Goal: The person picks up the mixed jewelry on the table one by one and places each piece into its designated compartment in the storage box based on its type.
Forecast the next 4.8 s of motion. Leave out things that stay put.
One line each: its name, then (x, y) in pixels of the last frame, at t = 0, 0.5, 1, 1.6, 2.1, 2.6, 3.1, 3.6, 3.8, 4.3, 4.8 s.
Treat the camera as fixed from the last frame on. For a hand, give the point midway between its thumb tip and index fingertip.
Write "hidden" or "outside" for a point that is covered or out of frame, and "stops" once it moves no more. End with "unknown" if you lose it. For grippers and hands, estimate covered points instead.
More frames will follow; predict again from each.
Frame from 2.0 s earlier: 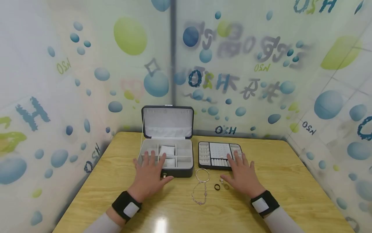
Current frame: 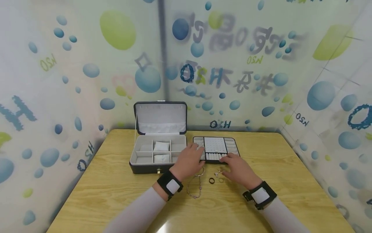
small silver earring: (220, 171) (220, 171) (220, 171) hidden hidden hidden hidden hidden hidden (222, 167) (226, 157)
left hand: (201, 155) (203, 156) (200, 161) stops
right hand: (218, 167) (217, 171) (215, 171) (214, 172) (217, 173) (219, 175) (220, 175) (221, 175) (221, 174) (219, 166) (224, 157)

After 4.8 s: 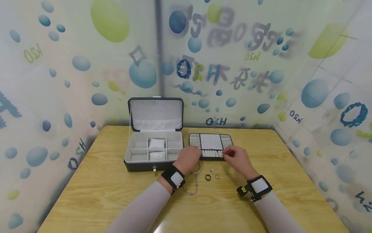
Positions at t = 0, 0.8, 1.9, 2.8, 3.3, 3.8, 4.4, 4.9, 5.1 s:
small silver earring: (223, 154) (222, 140) (213, 141) (212, 143) stops
right hand: (220, 154) (220, 138) (211, 138) (209, 142) stops

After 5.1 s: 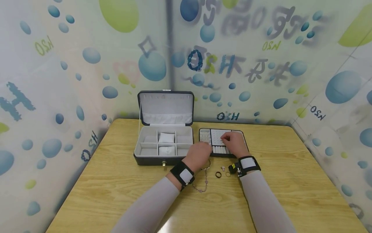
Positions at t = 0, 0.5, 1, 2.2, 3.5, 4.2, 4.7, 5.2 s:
right hand: (218, 139) (218, 138) (217, 138) (217, 139) (217, 137) (220, 137) (219, 149) (217, 158)

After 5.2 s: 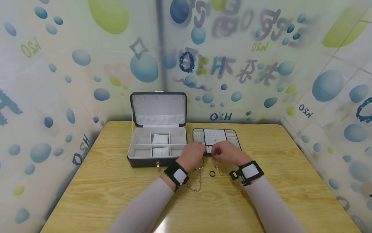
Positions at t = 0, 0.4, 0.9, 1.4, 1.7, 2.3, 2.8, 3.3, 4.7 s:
small silver earring: (217, 167) (217, 167) hidden hidden hidden hidden (216, 163) (218, 157) (222, 143)
right hand: (210, 157) (214, 163) (215, 169) (214, 169) (214, 169) (213, 168) (214, 165) (216, 159) (220, 141)

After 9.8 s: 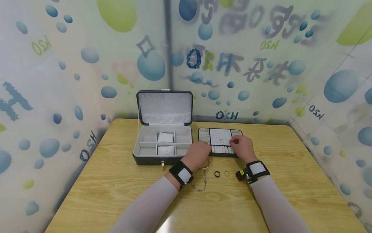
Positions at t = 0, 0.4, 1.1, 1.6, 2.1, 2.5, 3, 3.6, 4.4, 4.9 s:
right hand: (228, 143) (227, 142) (228, 143) (228, 143) (228, 142) (231, 142) (224, 152) (216, 164) (213, 172) (212, 173)

